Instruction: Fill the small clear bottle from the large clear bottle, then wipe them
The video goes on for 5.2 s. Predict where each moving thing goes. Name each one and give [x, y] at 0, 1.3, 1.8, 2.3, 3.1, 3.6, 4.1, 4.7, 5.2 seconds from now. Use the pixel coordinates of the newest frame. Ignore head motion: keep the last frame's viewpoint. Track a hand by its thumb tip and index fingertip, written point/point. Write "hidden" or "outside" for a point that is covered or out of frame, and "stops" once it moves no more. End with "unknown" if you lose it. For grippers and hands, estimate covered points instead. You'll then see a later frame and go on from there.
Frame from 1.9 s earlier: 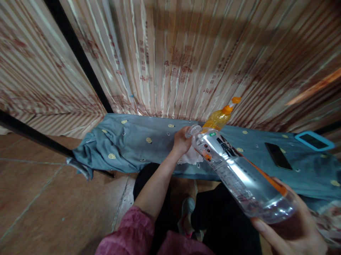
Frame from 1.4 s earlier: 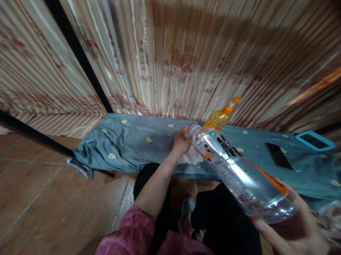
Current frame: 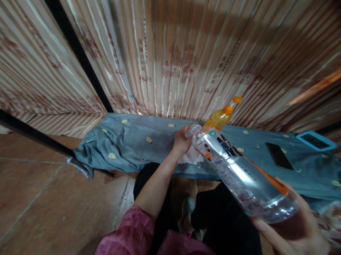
right hand: [247, 210]/[273, 185] [246, 209]/[272, 184] [246, 208]/[273, 184] [246, 211]/[273, 184] [245, 209]/[275, 182] [245, 210]/[281, 182] [244, 209]/[273, 188] [241, 211]/[288, 184] [242, 211]/[287, 184]

